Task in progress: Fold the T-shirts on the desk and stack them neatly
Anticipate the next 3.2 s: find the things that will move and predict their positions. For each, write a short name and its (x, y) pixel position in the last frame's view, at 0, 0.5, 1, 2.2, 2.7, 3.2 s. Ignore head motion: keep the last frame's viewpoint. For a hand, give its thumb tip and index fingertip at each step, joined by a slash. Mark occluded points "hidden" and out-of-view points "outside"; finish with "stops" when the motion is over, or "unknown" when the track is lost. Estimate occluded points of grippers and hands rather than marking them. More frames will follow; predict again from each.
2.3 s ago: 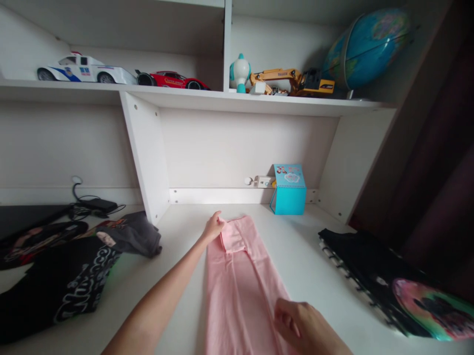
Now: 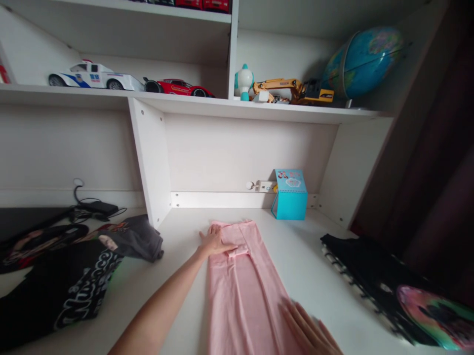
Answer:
pink T-shirt with black lettering: (244, 291) (248, 293) (256, 309) (258, 218) (249, 268) (276, 291)
left hand: (236, 248)/(223, 227) outside/(245, 333) (217, 334)/(217, 345) (218, 210)/(226, 199) (277, 346)/(281, 325) (225, 274)/(223, 288)

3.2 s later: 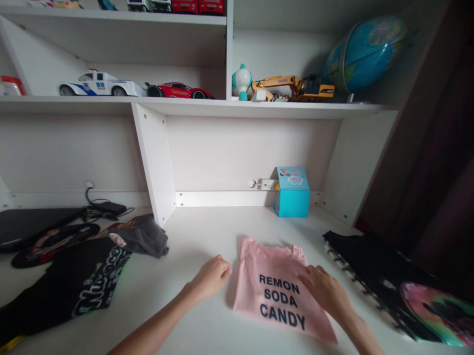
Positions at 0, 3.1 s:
right hand: (305, 275)/(308, 279) (283, 274)/(280, 267)

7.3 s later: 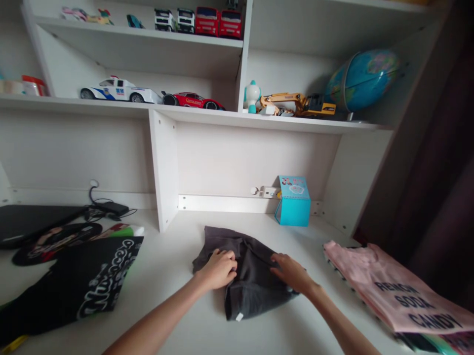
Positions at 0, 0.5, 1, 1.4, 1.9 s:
dark gray printed T-shirt: (250, 273) (217, 299) (225, 291) (234, 286) (242, 263)
left hand: (236, 273)/(236, 276) (197, 269)/(200, 268) (181, 245)/(183, 241) (217, 264)/(216, 249) (225, 252)/(222, 238)
right hand: (276, 265)/(272, 262) (259, 282)/(255, 274) (275, 243)/(271, 246) (258, 289)/(259, 270) (256, 270)/(254, 254)

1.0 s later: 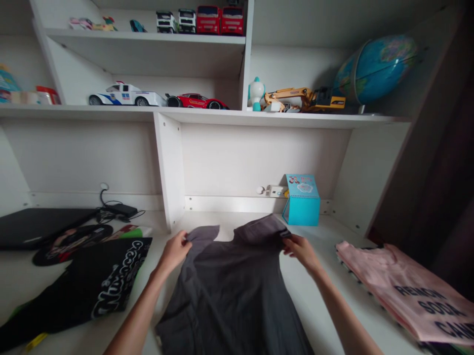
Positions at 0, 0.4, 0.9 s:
dark gray printed T-shirt: (233, 294) (243, 289) (250, 265)
left hand: (188, 247)/(190, 243) (225, 266)/(223, 250) (232, 253)/(229, 239)
right hand: (284, 244)/(280, 247) (267, 292)/(268, 272) (265, 272)/(263, 256)

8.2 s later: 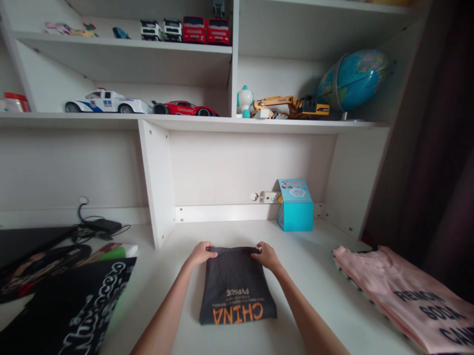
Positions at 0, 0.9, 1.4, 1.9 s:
dark gray printed T-shirt: (237, 285) (261, 272) (259, 289) (254, 300)
left hand: (216, 254)/(215, 252) (231, 262)/(236, 253) (239, 269)/(240, 265) (237, 265)/(236, 262)
right hand: (253, 250)/(255, 247) (307, 274)/(293, 266) (268, 341)/(258, 338) (277, 326)/(276, 330)

